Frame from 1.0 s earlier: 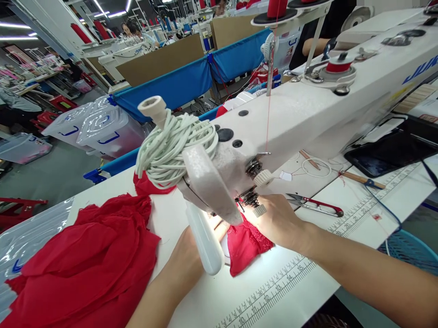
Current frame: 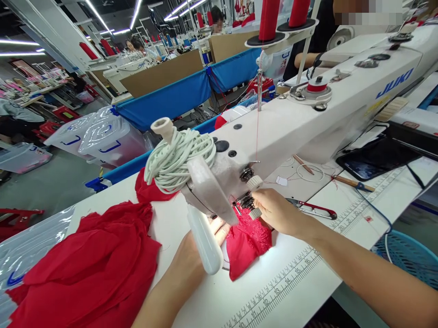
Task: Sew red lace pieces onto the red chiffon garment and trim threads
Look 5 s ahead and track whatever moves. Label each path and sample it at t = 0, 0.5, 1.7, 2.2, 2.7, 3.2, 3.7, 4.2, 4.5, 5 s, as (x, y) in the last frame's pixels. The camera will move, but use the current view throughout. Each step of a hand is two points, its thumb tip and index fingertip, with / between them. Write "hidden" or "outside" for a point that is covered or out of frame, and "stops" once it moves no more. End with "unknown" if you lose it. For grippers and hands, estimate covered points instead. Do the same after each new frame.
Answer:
red chiffon and lace piece: (246, 242) (246, 242) (240, 253) (229, 242) (175, 248) outside outside outside outside outside
red-handled thread snips: (312, 208) (312, 208) (312, 208) (312, 208) (301, 206) (264, 247) (227, 252) (218, 263) (217, 263) (209, 260)
white paper strip: hidden hidden hidden hidden hidden (189, 261) (189, 261) (189, 261) (189, 261) (200, 256)
left hand: (219, 233)/(236, 222) (219, 233)/(233, 222) (213, 243)/(229, 244) (212, 215)/(214, 220) (169, 221)/(174, 225) (204, 285)/(201, 266) (206, 304)/(204, 270) (209, 302)/(212, 287) (209, 308)/(213, 284) outside

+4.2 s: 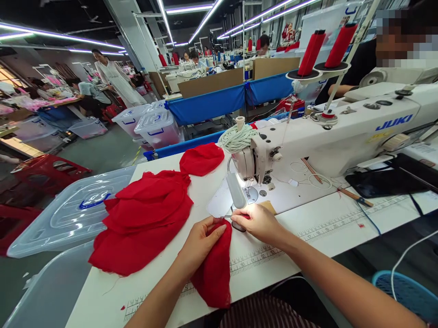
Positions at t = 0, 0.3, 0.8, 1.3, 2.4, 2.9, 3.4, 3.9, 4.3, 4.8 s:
red chiffon and lace piece: (215, 268) (214, 270) (218, 276) (221, 250) (257, 244) (261, 239) (260, 236) (260, 236) (257, 227) (280, 253)
red-handled thread snips: (234, 217) (234, 217) (229, 214) (340, 206) (282, 218) (276, 218) (277, 213) (277, 213) (251, 254) (304, 221)
white paper strip: (220, 202) (220, 202) (227, 204) (310, 200) (312, 172) stops
left hand: (230, 226)/(230, 226) (230, 227)/(231, 224) (236, 238)/(234, 247) (217, 223)/(216, 218) (254, 214)/(258, 216) (253, 209)/(250, 215) (247, 208)/(248, 213) (243, 204)/(241, 211) (252, 210)/(249, 217) (258, 245)/(254, 249)
right hand: (234, 217)/(237, 228) (236, 216)/(237, 227) (230, 216)/(231, 229) (331, 206)/(336, 211) (278, 212)/(271, 207) (269, 214)/(265, 218) (269, 209)/(267, 216) (270, 208)/(270, 217) (254, 238)/(256, 212) (279, 233)/(274, 233)

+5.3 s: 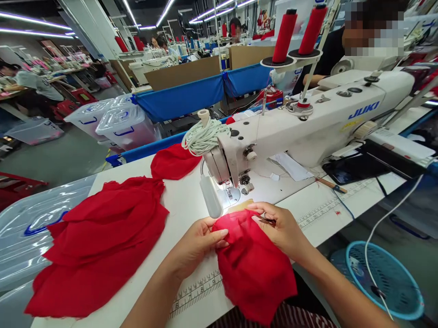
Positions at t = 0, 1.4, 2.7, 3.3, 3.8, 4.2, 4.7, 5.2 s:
red chiffon and lace piece: (253, 264) (254, 261) (253, 260) (235, 265) (240, 260) (236, 262) (236, 256) (235, 259)
red-handled thread snips: (267, 220) (259, 218) (257, 218) (245, 253) (253, 225) (258, 215) (247, 214) (249, 212)
left hand: (232, 230)/(234, 228) (232, 227)/(242, 223) (232, 230)/(235, 233) (229, 224)/(234, 235) (224, 227)/(226, 238) (227, 227)/(227, 236) (219, 232)/(217, 243) (233, 225)/(226, 219)
right hand: (255, 219)/(246, 213) (247, 213)/(237, 210) (243, 219)/(239, 212) (235, 241)/(229, 240) (239, 224)/(237, 232) (238, 220)/(244, 227) (239, 224)/(235, 226) (236, 218)/(242, 227)

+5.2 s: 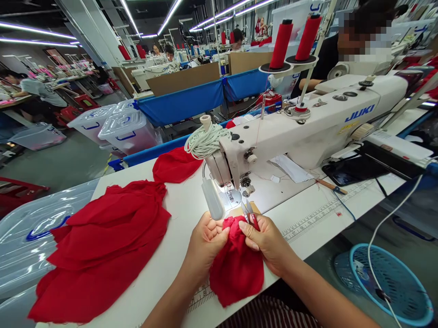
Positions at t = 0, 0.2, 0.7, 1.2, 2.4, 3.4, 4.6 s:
red-handled thread snips: (250, 214) (247, 216) (246, 214) (251, 211) (249, 224) (253, 220) (251, 231)
left hand: (235, 228)/(228, 222) (238, 233)/(233, 233) (238, 237)/(238, 235) (226, 219)/(234, 224) (227, 222)/(230, 222) stops
right hand: (238, 221)/(244, 229) (237, 218)/(247, 231) (235, 219)/(244, 229) (242, 216)/(241, 219) (237, 227)/(239, 224) (245, 218)/(247, 229) (240, 233)/(242, 231)

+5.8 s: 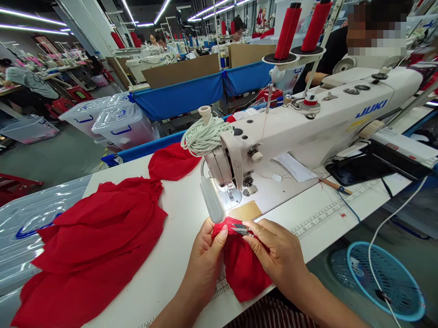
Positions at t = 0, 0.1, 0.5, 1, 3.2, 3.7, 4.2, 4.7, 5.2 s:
red chiffon and lace piece: (244, 261) (244, 261) (248, 261) (247, 272) (172, 165) (156, 167) (151, 165) stops
red-handled thread snips: (243, 230) (243, 230) (262, 228) (281, 220) hidden hidden hidden (289, 216) (289, 216)
red chiffon and lace piece: hidden hidden hidden hidden hidden hidden (94, 221) (11, 238) (211, 278)
left hand: (229, 224)/(231, 226) (230, 225)/(231, 227) (230, 225)/(233, 224) (226, 231)/(224, 245) (184, 146)/(184, 141) (153, 164)/(153, 157) (93, 204)/(86, 208) outside (195, 229)/(192, 233)
right hand: (248, 233)/(242, 225) (248, 234)/(242, 224) (248, 234)/(248, 221) (265, 227)/(269, 232) unknown

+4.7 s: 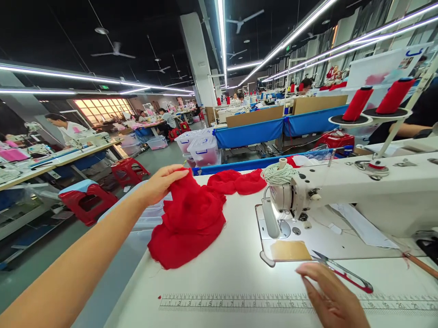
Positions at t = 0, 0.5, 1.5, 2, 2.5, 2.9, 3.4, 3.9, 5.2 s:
red chiffon and lace piece: (188, 196) (263, 273) (271, 271) (299, 299) (308, 290) (309, 287) (304, 285) (284, 246) (276, 253)
left hand: (190, 173)/(188, 178) (258, 231)/(252, 235) (271, 245)/(267, 248) (279, 259)/(278, 243) (293, 253)/(286, 256) (294, 254)/(292, 257) (286, 243)/(281, 255) (261, 226)/(266, 222) (283, 244)/(271, 252)
right hand: (307, 281)/(299, 276) (280, 251)/(274, 252) (301, 257)/(296, 251) (296, 255)/(293, 268) (294, 236)/(295, 247) (294, 236)/(294, 247) (296, 237)/(294, 245) (312, 259)/(309, 236) (293, 250)/(292, 259)

